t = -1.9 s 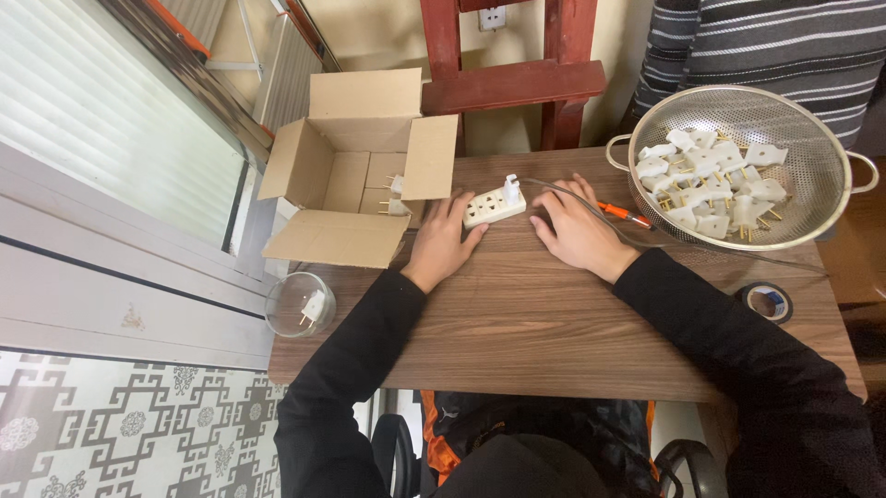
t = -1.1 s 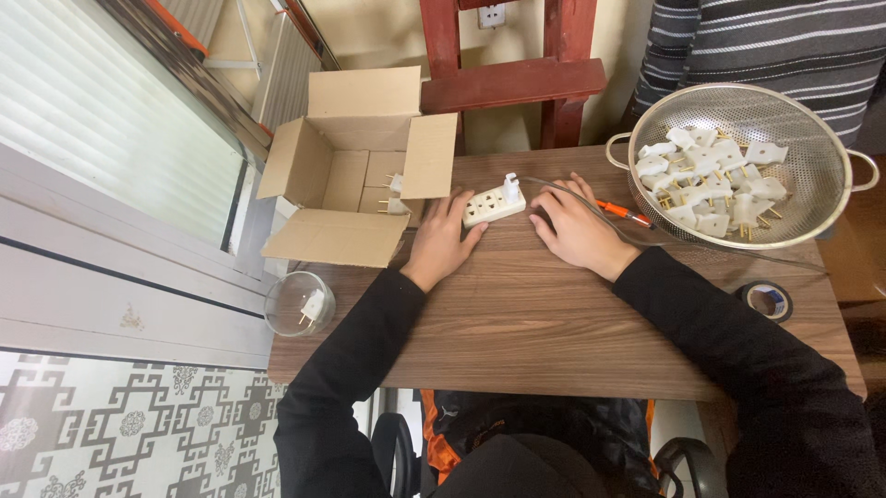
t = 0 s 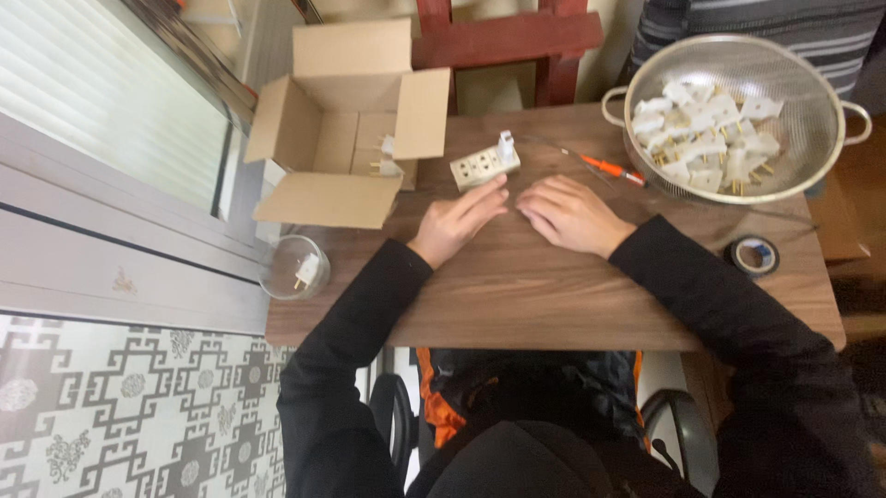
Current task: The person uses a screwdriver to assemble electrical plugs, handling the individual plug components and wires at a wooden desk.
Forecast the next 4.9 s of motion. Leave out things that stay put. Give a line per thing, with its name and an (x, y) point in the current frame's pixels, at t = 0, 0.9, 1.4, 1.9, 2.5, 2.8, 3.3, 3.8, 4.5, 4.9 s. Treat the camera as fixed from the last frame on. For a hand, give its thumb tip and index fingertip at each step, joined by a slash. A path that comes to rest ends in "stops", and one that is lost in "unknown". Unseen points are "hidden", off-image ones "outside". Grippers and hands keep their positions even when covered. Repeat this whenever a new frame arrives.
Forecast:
white plug body: (507, 145) (506, 145) (503, 145) (503, 151) (505, 148) (503, 149) (506, 106) (534, 158) (508, 187) (512, 182)
orange screwdriver: (606, 167) (606, 167) (606, 167) (606, 167) (606, 167) (606, 167) (606, 167) (606, 167) (585, 159) (567, 158)
gray cord with brass pins: (543, 141) hidden hidden hidden hidden hidden hidden hidden (540, 209) (544, 204)
left hand: (499, 207)/(507, 197) (498, 180)/(476, 148) (493, 179)/(475, 152) (490, 181)/(478, 150) (489, 181)/(479, 159) (488, 180)/(478, 159) (486, 174)/(470, 152) (463, 169)/(477, 147) (503, 187)/(497, 160) (511, 193)/(496, 153)
right hand: (525, 210)/(522, 209) (502, 145)/(494, 118) (505, 153)/(493, 136) (508, 162)/(498, 144) (504, 153)/(497, 146) (501, 152)/(498, 148) (506, 116)/(492, 102) (530, 171)/(530, 145) (615, 174)/(616, 173) (584, 162)/(592, 157)

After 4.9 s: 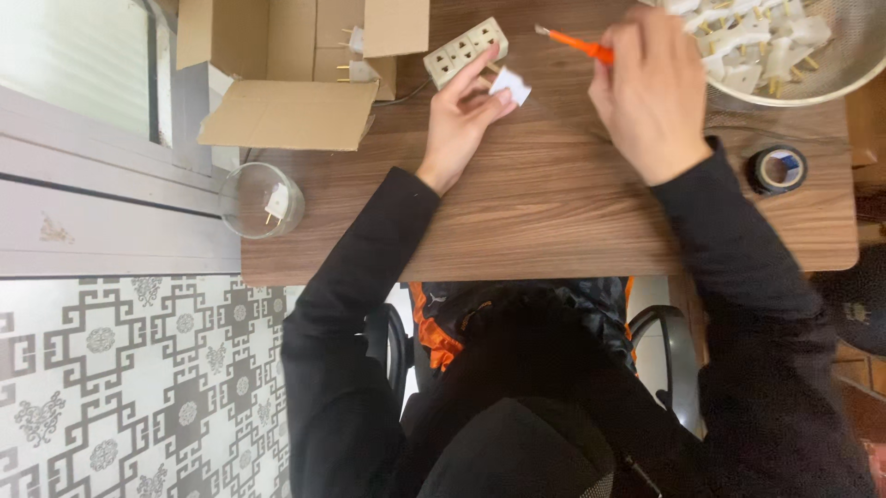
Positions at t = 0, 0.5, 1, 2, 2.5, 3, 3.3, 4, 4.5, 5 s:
orange screwdriver: (592, 50) (590, 68) (584, 92) (583, 93) (584, 93) (572, 96) (575, 94) (565, 91) (570, 87) (572, 88)
left hand: (511, 101)/(494, 48) (524, 92)/(511, 48) (526, 91)/(514, 51) (526, 92)/(518, 59) (525, 93)/(519, 63) (521, 88)/(517, 61) (522, 93)/(523, 65) (519, 82)/(517, 61) stops
right hand: (603, 58)/(615, 51) (590, 71)/(592, 67) (583, 78)/(590, 93) (580, 82)/(588, 94) (581, 80)/(591, 91) (563, 98)/(592, 95) (573, 96)/(598, 94) (574, 90)/(583, 85) (578, 85)/(587, 83) (573, 91)/(583, 74)

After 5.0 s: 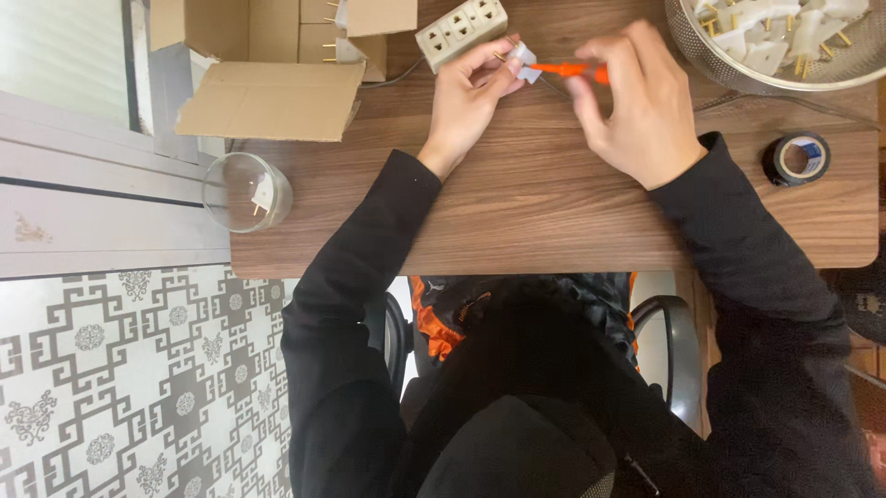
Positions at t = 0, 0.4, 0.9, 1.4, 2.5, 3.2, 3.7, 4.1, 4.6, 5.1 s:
white plug body: (523, 62) (520, 61) (523, 61) (525, 62) (530, 69) (541, 85) (543, 77) (538, 79) (535, 75) (540, 67)
orange screwdriver: (576, 71) (571, 77) (574, 78) (574, 79) (596, 82) (591, 104) (594, 105) (597, 103) (602, 89) (593, 29)
gray cord with brass pins: (554, 86) (552, 86) (553, 86) (557, 88) (570, 95) hidden hidden hidden hidden (581, 86)
left hand: (519, 61)/(522, 41) (517, 61)/(520, 38) (518, 63)/(522, 45) (519, 63)/(523, 46) (517, 78)/(529, 55) (510, 91)/(532, 86) (522, 90)/(536, 74) (521, 79)/(538, 64) (520, 76)/(535, 56) (522, 64)/(539, 47)
right hand: (577, 73)/(589, 54) (571, 73)/(594, 57) (576, 85)/(589, 68) (589, 73)/(595, 67) (618, 68)/(614, 72) (597, 109)/(608, 109) (600, 113)/(611, 110) (606, 105)/(613, 104) (622, 83)/(622, 89) (601, 48)/(624, 47)

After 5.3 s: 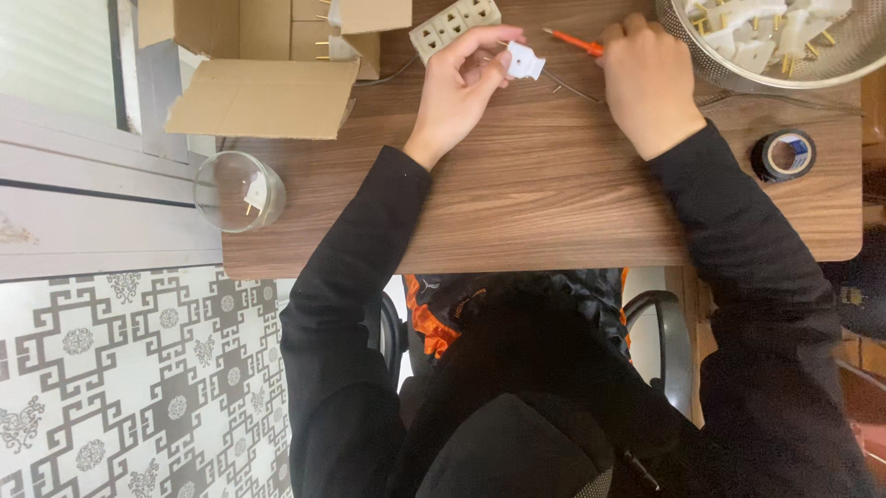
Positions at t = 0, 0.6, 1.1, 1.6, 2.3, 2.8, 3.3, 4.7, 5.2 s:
white plug body: (525, 61) (535, 65) (537, 65) (522, 72) (521, 66) (509, 88) (495, 87) stops
white plug cover: hidden (534, 60) (541, 58) (529, 60) (586, 7) (594, 20) (604, 18) stops
orange screwdriver: (590, 47) (620, 57) (620, 57) (620, 57) (620, 57) (620, 57) (574, 43) (599, 33) (586, 56)
gray cord with brass pins: (568, 86) (566, 85) hidden hidden (551, 84) (548, 103) (542, 101) (529, 68) (532, 70)
left hand: (509, 54)/(524, 38) (525, 78)/(526, 46) (522, 78)/(526, 46) (515, 66)/(518, 57) (503, 60)/(507, 57) (500, 77)/(503, 77) (499, 80)/(500, 79) (497, 59)/(499, 45) (502, 62)/(501, 49)
right hand: (598, 63)/(619, 49) (525, 79)/(527, 42) (534, 75)/(536, 42) (531, 76)/(534, 57) (598, 26)/(600, 11) (615, 29)/(609, 20) (582, 57)/(590, 42) (601, 40)/(615, 34) (586, 55)/(595, 50)

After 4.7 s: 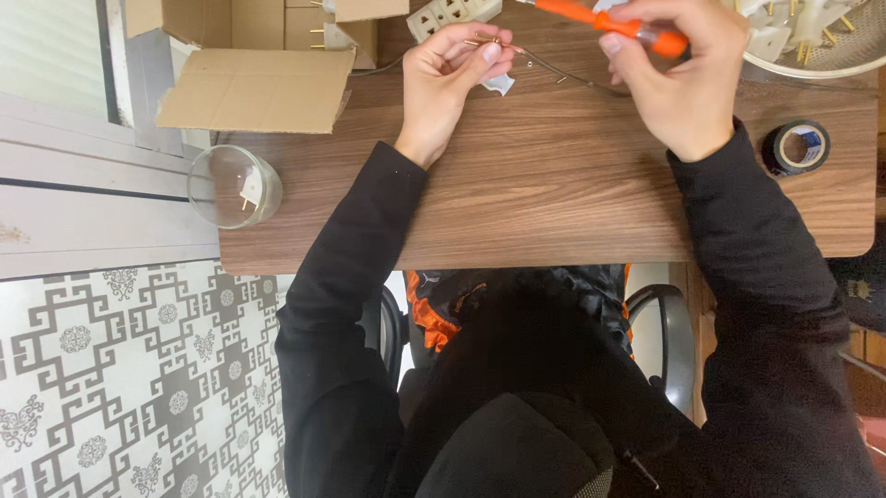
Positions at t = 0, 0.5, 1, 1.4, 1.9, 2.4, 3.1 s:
orange screwdriver: (606, 24) (593, 48) (592, 56) (595, 53) (597, 50) (598, 43) (592, 46)
left hand: (500, 49)/(501, 34) (504, 52)/(503, 38) (505, 54)/(504, 42) (507, 58)/(509, 48) stops
right hand: (609, 29)/(624, 22) (592, 45)/(602, 39) (598, 43)/(596, 48) (596, 43)/(605, 43) (612, 30)/(615, 47) (615, 17)/(619, 38) (605, 37)/(618, 42)

